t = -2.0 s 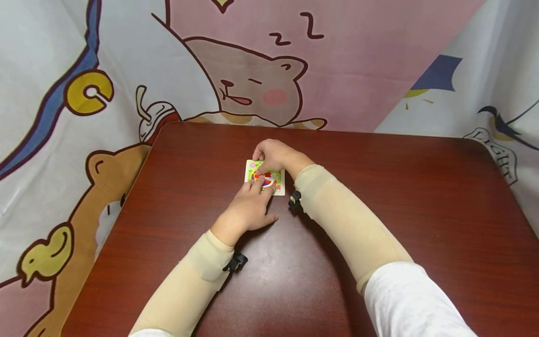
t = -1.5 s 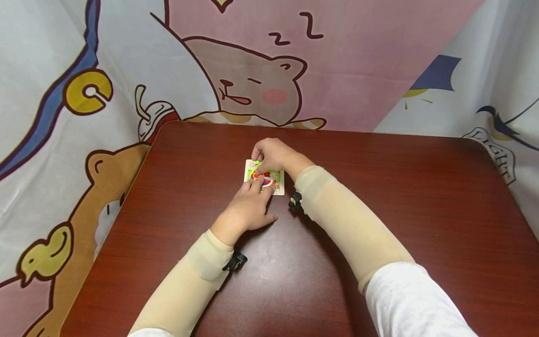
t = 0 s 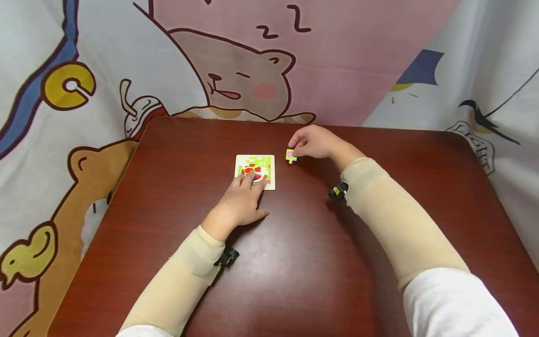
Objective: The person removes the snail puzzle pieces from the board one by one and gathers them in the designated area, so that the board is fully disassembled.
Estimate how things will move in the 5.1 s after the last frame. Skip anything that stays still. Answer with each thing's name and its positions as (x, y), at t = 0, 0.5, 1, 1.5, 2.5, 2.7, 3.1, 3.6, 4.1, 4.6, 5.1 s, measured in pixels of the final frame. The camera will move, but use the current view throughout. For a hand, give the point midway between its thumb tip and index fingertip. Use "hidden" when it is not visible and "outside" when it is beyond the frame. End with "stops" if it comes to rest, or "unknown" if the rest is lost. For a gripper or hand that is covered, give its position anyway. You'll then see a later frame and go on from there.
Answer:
right hand: (298, 151) (306, 155) (307, 158) (300, 154) (262, 162) stops

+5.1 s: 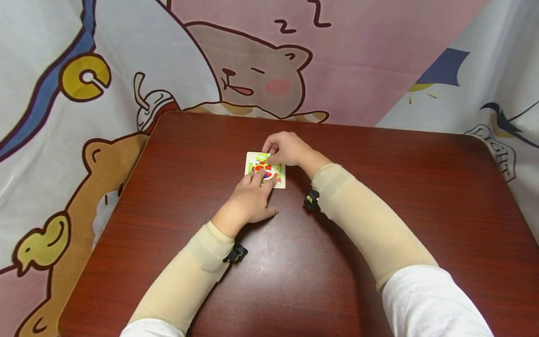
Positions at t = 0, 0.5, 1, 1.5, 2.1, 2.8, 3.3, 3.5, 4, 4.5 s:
green edge puzzle piece with cloud: (264, 157) (266, 157) (291, 152) (315, 154) (331, 160) stops
right hand: (272, 158) (272, 156) (299, 150) (324, 152) (340, 158) (337, 158) (338, 157) (337, 156) (317, 148) (282, 160)

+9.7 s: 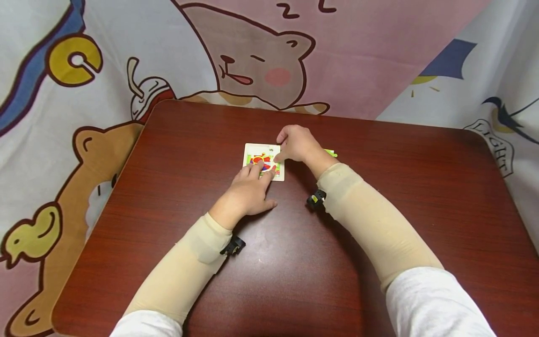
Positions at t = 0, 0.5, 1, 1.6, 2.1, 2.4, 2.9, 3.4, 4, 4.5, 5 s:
green corner puzzle piece with cloud: (280, 149) (276, 149) (299, 143) (347, 152) (350, 156) stops
right hand: (283, 153) (282, 150) (306, 142) (353, 149) (357, 153) (358, 149) (299, 141) (263, 157) (263, 160) stops

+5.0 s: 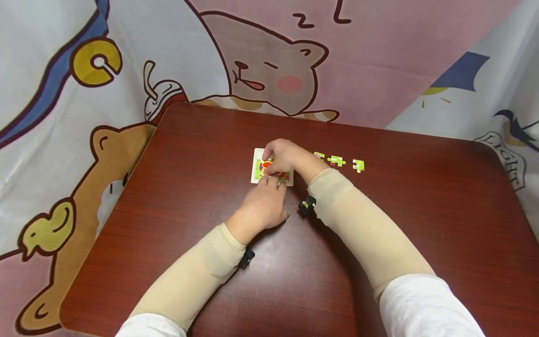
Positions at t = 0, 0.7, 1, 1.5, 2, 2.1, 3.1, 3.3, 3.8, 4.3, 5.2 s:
green and red edge puzzle piece: (261, 165) (261, 165) (261, 165) (261, 164) (262, 163) (265, 160) (315, 170) (315, 171) (316, 171) (316, 173) hidden
right hand: (273, 167) (273, 165) (272, 165) (271, 163) (272, 160) (275, 158) (327, 169) (327, 169) (327, 170) (308, 160) (285, 164)

